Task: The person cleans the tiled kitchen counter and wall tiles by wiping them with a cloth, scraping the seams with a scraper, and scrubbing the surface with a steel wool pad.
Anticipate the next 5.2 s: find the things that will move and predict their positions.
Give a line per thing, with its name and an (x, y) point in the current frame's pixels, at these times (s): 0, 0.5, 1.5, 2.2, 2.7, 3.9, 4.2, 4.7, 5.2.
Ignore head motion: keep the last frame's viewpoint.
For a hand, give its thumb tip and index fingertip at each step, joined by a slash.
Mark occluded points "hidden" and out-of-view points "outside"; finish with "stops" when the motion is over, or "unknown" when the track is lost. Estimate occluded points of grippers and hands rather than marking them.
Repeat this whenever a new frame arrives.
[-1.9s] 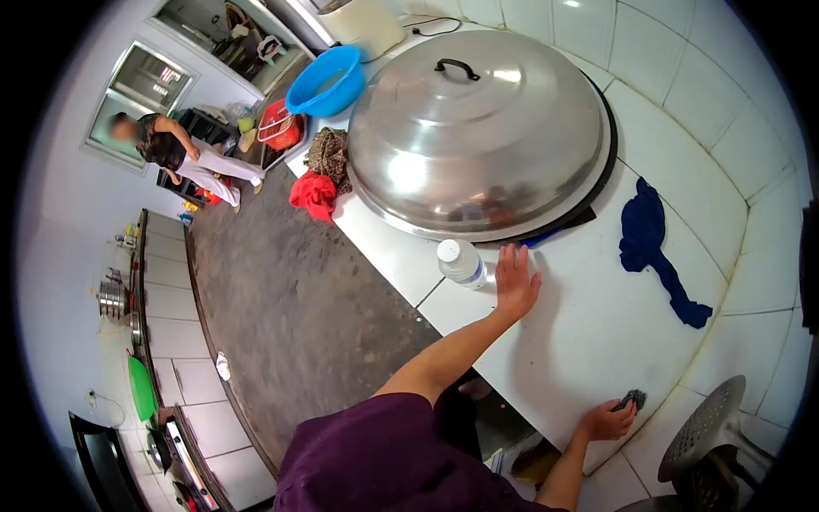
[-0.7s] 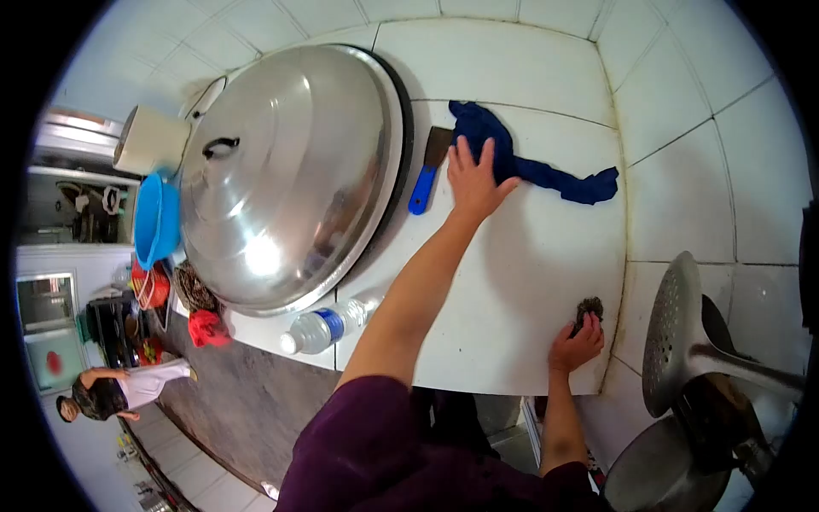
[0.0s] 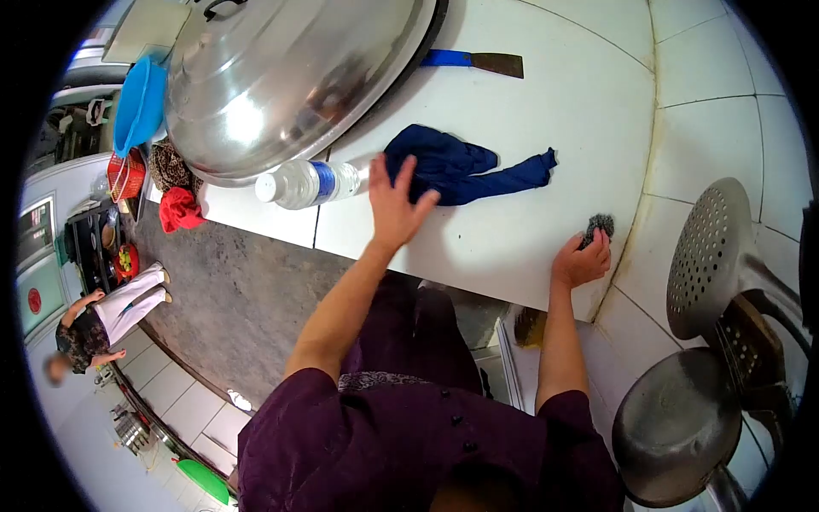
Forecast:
dark blue cloth: (458, 170) (514, 226) outside (631, 151) (588, 323) (539, 212) (519, 177) stops
steel wool pad: (599, 229) (597, 228) (596, 237) (582, 238) (512, 370) (523, 325) (554, 222) (629, 81) (623, 52)
left hand: (422, 192)/(405, 161) (488, 225)/(480, 206) outside (604, 192)/(615, 180) (578, 324)/(592, 304) (582, 194)/(564, 179) (526, 59)/(515, 47) (511, 8)/outside (510, 9)/outside
right hand: (582, 236)/(596, 232) (582, 237)/(598, 231) (583, 238)/(600, 233) (575, 250)/(589, 243) (508, 382)/(515, 378) (532, 338)/(545, 327) (565, 226)/(581, 215) (620, 77)/(630, 69) (623, 50)/(625, 42)

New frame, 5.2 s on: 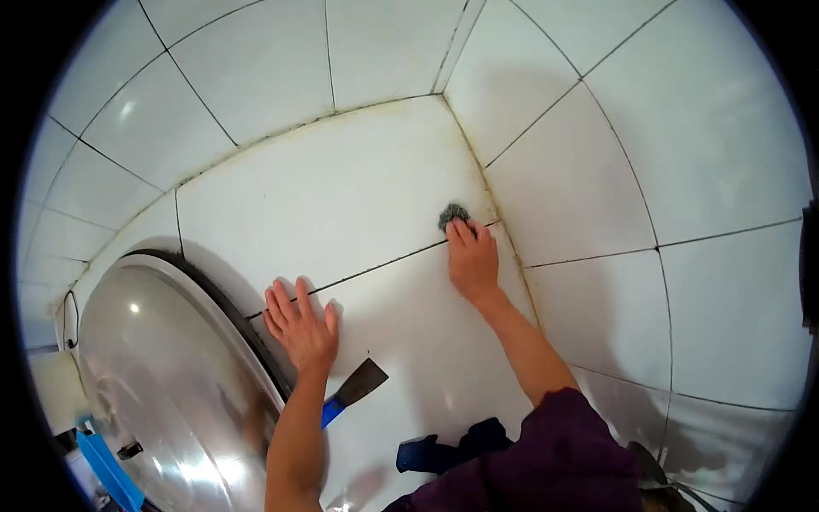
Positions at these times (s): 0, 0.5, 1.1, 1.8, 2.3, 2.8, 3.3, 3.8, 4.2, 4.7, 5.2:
steel wool pad: (454, 219) (450, 165) (385, 188) (427, 106) (504, 241) stops
blue-handled scraper: (342, 399) (342, 399) (342, 399) (342, 399) (342, 399) (401, 354) (452, 186) (439, 188) (432, 165) (433, 136) (411, 118)
right hand: (457, 239)/(453, 222) (449, 182)/(446, 173) (392, 206)/(391, 198) (421, 114)/(418, 112) (392, 317)/(382, 305) (403, 360)/(397, 351) (458, 201)/(463, 181) (444, 237)/(444, 202) (429, 180)/(439, 153) (448, 142)/(433, 133) (429, 116)/(425, 117)

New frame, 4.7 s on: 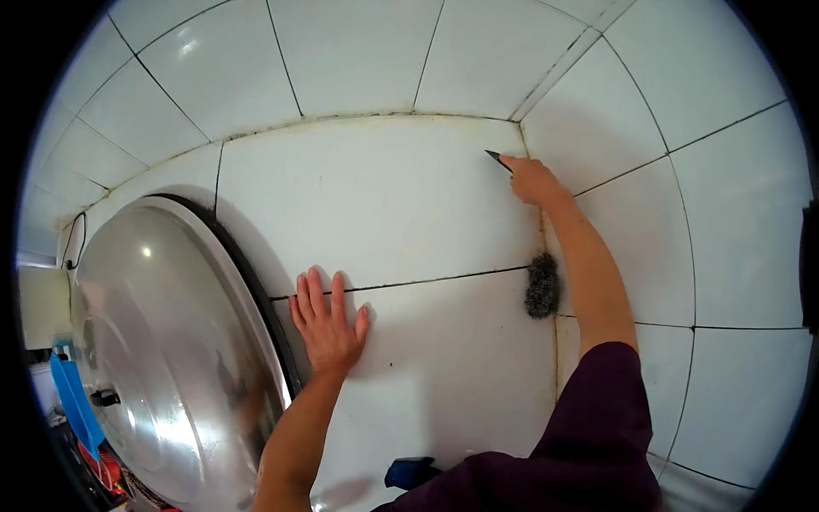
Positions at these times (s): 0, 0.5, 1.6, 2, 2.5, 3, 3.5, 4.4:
blue-handled scraper: (505, 164) (487, 139) (482, 131) (479, 126) (470, 139) (473, 126) (469, 129) (465, 123)
right hand: (520, 175)/(506, 161) (507, 143)/(501, 143) (504, 135)/(499, 136) (499, 133)/(496, 133) (491, 138)/(490, 139) (491, 134)/(491, 135) (488, 133)/(491, 136) (484, 132)/(485, 133)

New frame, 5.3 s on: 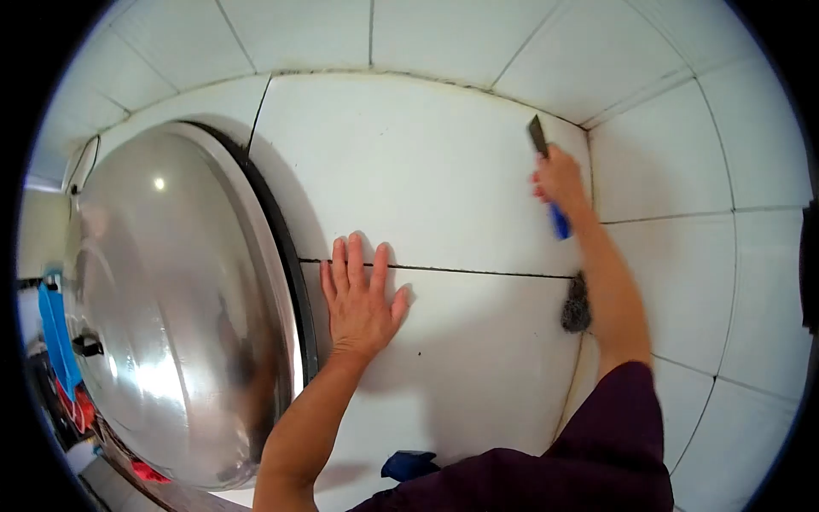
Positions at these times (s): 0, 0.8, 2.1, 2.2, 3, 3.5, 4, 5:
blue-handled scraper: (548, 166) (461, 268) (424, 109) (436, 104) (418, 89) (440, 87) (438, 84) (489, 101)
left hand: (399, 290)/(383, 248) (463, 307)/(464, 261) (414, 113)/(417, 112) (428, 109)/(433, 108) (410, 91)/(436, 93) (433, 89)/(459, 93) (436, 83)/(456, 90) (493, 105)/(507, 109)
right hand: (537, 154)/(539, 163) (530, 276)/(548, 258) stops

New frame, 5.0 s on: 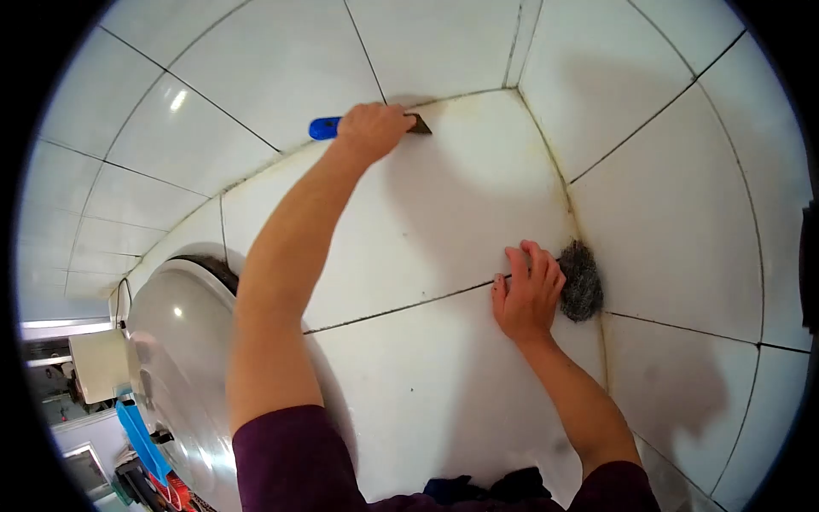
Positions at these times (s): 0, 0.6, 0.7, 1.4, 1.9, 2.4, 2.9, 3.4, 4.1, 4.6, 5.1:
blue-handled scraper: (384, 125) (411, 126) (477, 152) (250, 242) (234, 195) (233, 213) (237, 196) (256, 186) (273, 176) (284, 168) (288, 165)
left hand: (387, 128)/(408, 121) (425, 126)/(437, 120) (478, 156)/(492, 145) (254, 237)/(242, 217) (228, 208)/(230, 207) (229, 228)/(232, 223) (232, 209)/(233, 204) (251, 201)/(253, 194) (265, 184)/(266, 184) (277, 187)/(278, 184) (281, 184)/(282, 181)

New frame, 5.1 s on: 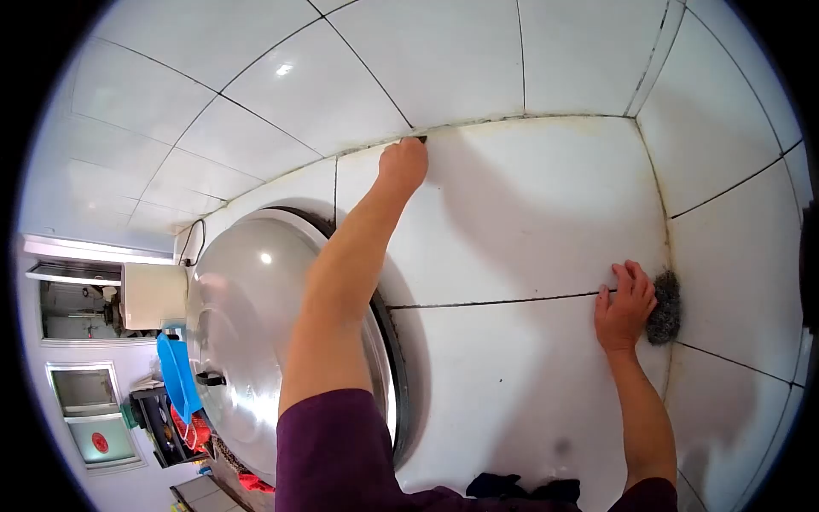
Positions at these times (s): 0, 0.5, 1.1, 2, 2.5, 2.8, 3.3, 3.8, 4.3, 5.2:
blue-handled scraper: (418, 142) (396, 156) (409, 153) (376, 152) (353, 172) (351, 168) (406, 149) (456, 156) (515, 222) (555, 198)
left hand: (409, 159)/(409, 156) (391, 169)/(389, 165) (396, 166)/(395, 166) (376, 169)/(373, 166) (340, 184)/(342, 178) (342, 181)/(343, 176) (387, 174)/(397, 156) (448, 163)/(450, 156) (521, 202)/(515, 185) (462, 249)/(441, 220)
right hand: (606, 291)/(618, 267) (607, 291)/(619, 267) (606, 291)/(618, 268) (606, 291)/(618, 267) (608, 291)/(618, 267) (608, 291)/(617, 267) (607, 290)/(618, 267) (605, 290)/(618, 268) (605, 290)/(618, 268) (564, 205)/(551, 183)

